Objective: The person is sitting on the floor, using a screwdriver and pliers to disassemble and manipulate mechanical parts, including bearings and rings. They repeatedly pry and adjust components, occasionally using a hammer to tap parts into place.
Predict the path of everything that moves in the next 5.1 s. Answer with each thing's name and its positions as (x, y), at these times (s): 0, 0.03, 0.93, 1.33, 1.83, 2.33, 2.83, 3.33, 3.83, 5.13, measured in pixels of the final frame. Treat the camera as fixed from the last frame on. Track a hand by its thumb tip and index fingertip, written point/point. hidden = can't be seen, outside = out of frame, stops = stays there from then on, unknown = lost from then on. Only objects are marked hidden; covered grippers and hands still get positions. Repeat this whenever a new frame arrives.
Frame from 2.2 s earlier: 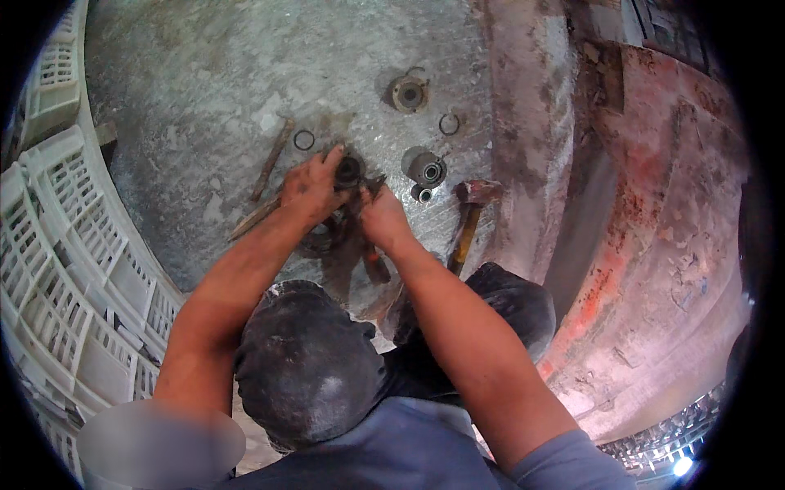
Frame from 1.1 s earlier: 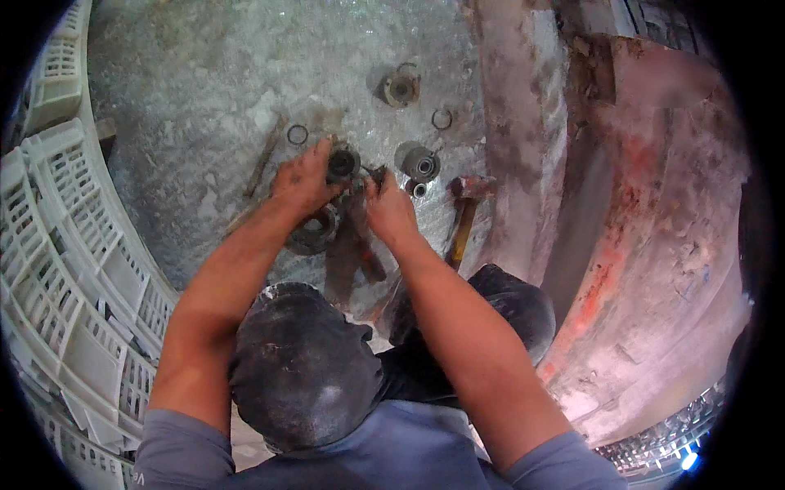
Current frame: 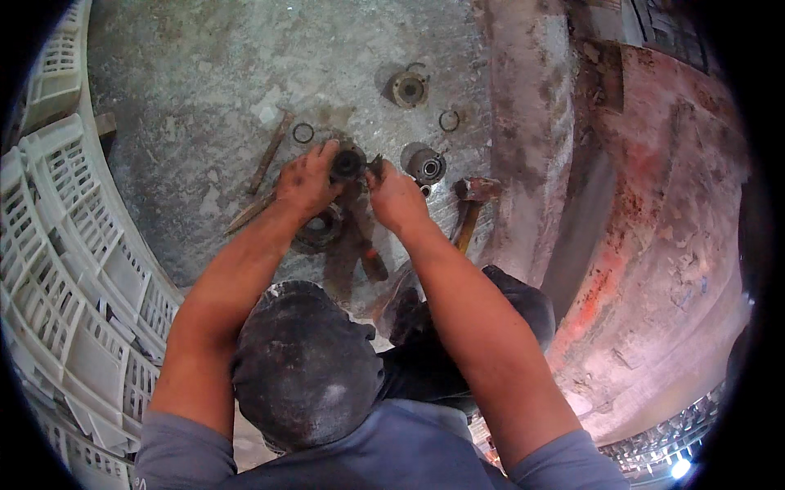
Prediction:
dark cylindrical bearing hub: (347, 163) (347, 162) (348, 163) (347, 166) (350, 162) (325, 163) (313, 168) (312, 170) (313, 173) (321, 174)
snap ring pliers: (375, 169) (375, 168) (375, 163) (374, 165) (378, 171) (367, 198) (345, 201) (341, 200) (330, 200) (334, 192)
left hand: (338, 185)/(332, 146) (339, 185)/(333, 145) (339, 184)/(334, 148) (338, 187)/(335, 145) (341, 187)/(339, 142) (312, 184)/(335, 142) (314, 192)/(315, 141) (306, 196)/(315, 143) (307, 195)/(314, 144) (321, 197)/(316, 151)
right hand: (370, 173)/(382, 174) (370, 173)/(383, 174) (370, 172)/(382, 171) (368, 170)/(382, 170) (369, 177)/(381, 178) (356, 198)/(360, 196) (338, 207)/(341, 202) (340, 206)/(345, 195) (331, 208)/(335, 197) (341, 207)/(343, 202)

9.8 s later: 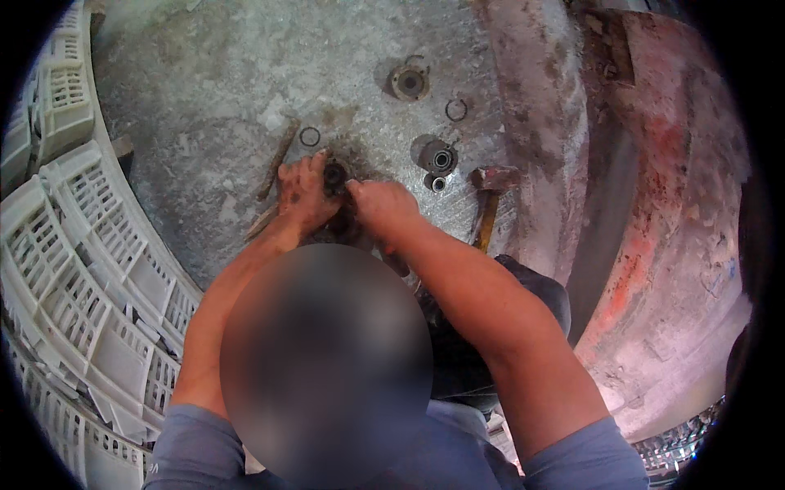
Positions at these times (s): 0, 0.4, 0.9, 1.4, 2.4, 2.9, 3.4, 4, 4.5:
snap ring pliers: (348, 189) (349, 192) (373, 172) (357, 166) (393, 178) stops
orange and black screwdriver: (391, 256) (391, 256) (391, 256) (391, 256) (382, 234) (403, 233) (338, 205) (303, 185) (379, 218)
red-headed hammer: (493, 192) (493, 192) (493, 192) (493, 192) (493, 192) (493, 192) (493, 192) (498, 184) (549, 184)
left hand: (340, 195)/(323, 152) (340, 193)/(322, 153) (340, 187)/(315, 150) (343, 186)/(319, 153) (347, 191)/(325, 158) (341, 180)/(325, 142) (359, 209)/(353, 172) (335, 187)/(335, 162) (410, 226)/(395, 194)
right hand: (359, 198)/(357, 194) (358, 205)/(355, 192) (367, 178)/(379, 175) (361, 177)/(367, 171) (380, 237)/(395, 224) (394, 243)/(409, 230) (417, 176)/(414, 182) (485, 212)/(493, 211) (519, 231)/(521, 205)

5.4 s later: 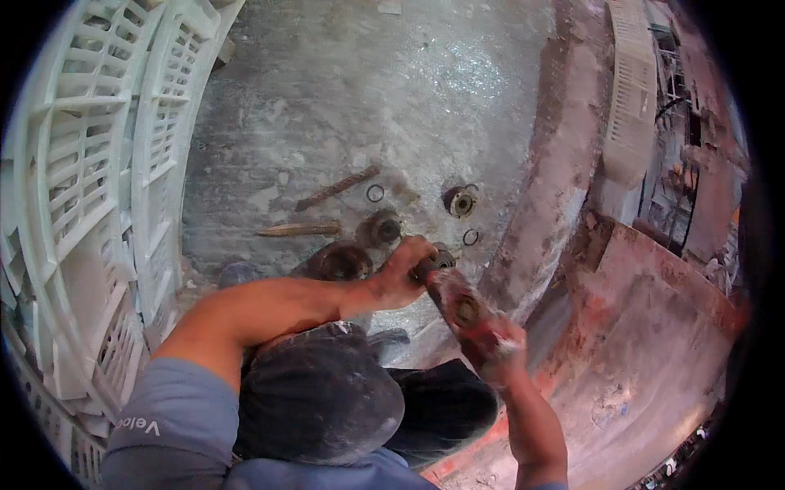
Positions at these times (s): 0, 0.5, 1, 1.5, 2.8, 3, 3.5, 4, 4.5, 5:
orange and black screwdriver: (421, 268) (421, 270) (428, 276) (437, 276) (440, 263) (437, 261) (433, 248) (443, 252) (434, 266) (417, 303)
red-headed hammer: (472, 318) (470, 309) (498, 329) (481, 268) (481, 272) (481, 272) (481, 272) (481, 272) (481, 272) (472, 278)
left hand: (437, 279)/(434, 255) (427, 282)/(432, 263) (426, 281)/(431, 260) (419, 274)/(432, 256) (369, 242)/(387, 208) (367, 237)/(387, 203) (373, 248)/(389, 217) (370, 248)/(389, 217) (357, 237)/(380, 199) (383, 297)/(403, 287)
right hand: (464, 336)/(470, 316) (486, 314)/(476, 309) (483, 328)/(489, 312) (477, 276)/(487, 259) (431, 272)/(434, 269) (430, 271)/(435, 266) (428, 264)/(426, 263) (435, 268)/(434, 266) (424, 273)/(428, 270) (456, 294)/(460, 281)

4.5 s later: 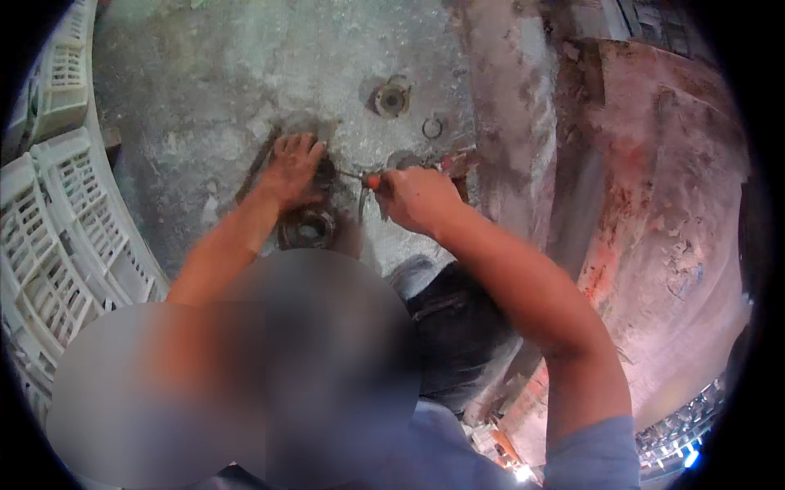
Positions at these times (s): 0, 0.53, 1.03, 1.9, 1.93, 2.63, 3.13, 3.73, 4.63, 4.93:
orange and black screwdriver: (375, 183) (378, 227) (348, 247) (365, 224) (366, 225) (373, 220) (380, 203) (386, 202) (369, 199) (369, 201)
red-headed hammer: (459, 168) (460, 171) (455, 166) (492, 239) (491, 240) (483, 237) (419, 249) (437, 243) (416, 245) (409, 250)
left hand: (321, 186)/(321, 139) (361, 235)/(373, 216) (344, 248)/(352, 231) (372, 226)/(366, 206) (375, 226)/(368, 207) (378, 220)/(371, 201) (379, 219)/(380, 192) (384, 210)/(384, 193) (373, 206)/(376, 190) (370, 214)/(374, 191)
right hand: (386, 193)/(395, 186) (450, 196)/(455, 179) (460, 195)/(470, 183) (474, 273)/(479, 232) (474, 273)/(478, 233) (463, 273)/(467, 237) (423, 273)/(429, 243) (436, 263)/(438, 232) (428, 265)/(431, 238) (430, 252)/(426, 231)

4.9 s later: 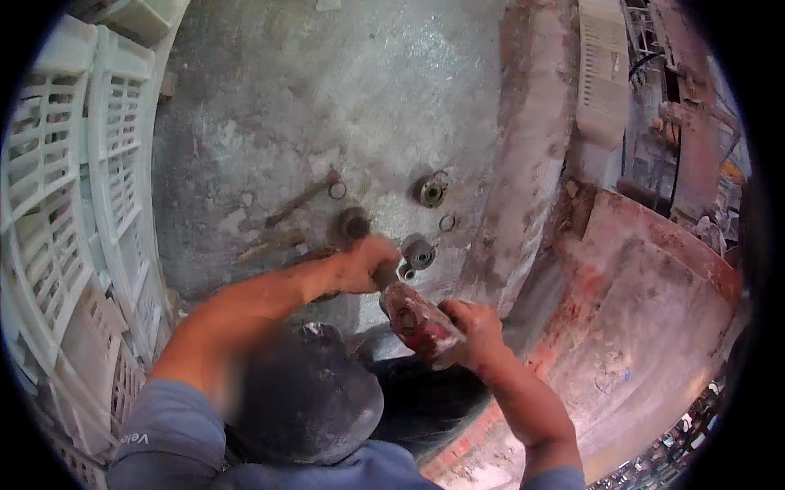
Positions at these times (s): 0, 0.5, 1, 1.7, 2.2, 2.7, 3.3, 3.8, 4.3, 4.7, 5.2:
dark cylindrical bearing hub: (356, 225) (356, 225) (356, 225) (356, 225) (356, 226) (356, 224) (372, 225) (372, 225) (352, 219) (339, 221) (342, 223)
orange and black screwdriver: (384, 272) (379, 266) (382, 268) (386, 272) (391, 263) (402, 258) (421, 256) (421, 252) (401, 277) (399, 275) (389, 265)
red-headed hammer: (421, 325) (402, 321) (404, 309) (456, 261) stops
left hand: (381, 283)/(392, 265) (378, 284)/(389, 262) (382, 283)/(383, 271) (377, 277)/(390, 261) (338, 239)/(355, 202) (341, 239)/(359, 202) (387, 212)/(387, 199) (377, 198)/(377, 196) (329, 233)/(361, 206) (334, 238)/(333, 200) (337, 244)/(342, 205)
right hand: (439, 331)/(442, 315) (428, 335)/(432, 318) (421, 315)/(429, 304) (420, 276)/(429, 247) (392, 292)/(402, 263) (409, 282)/(416, 259) (430, 289)/(427, 256) (433, 285)/(432, 257) (413, 288)/(410, 278) (407, 300)/(410, 281) (401, 290)/(403, 270)

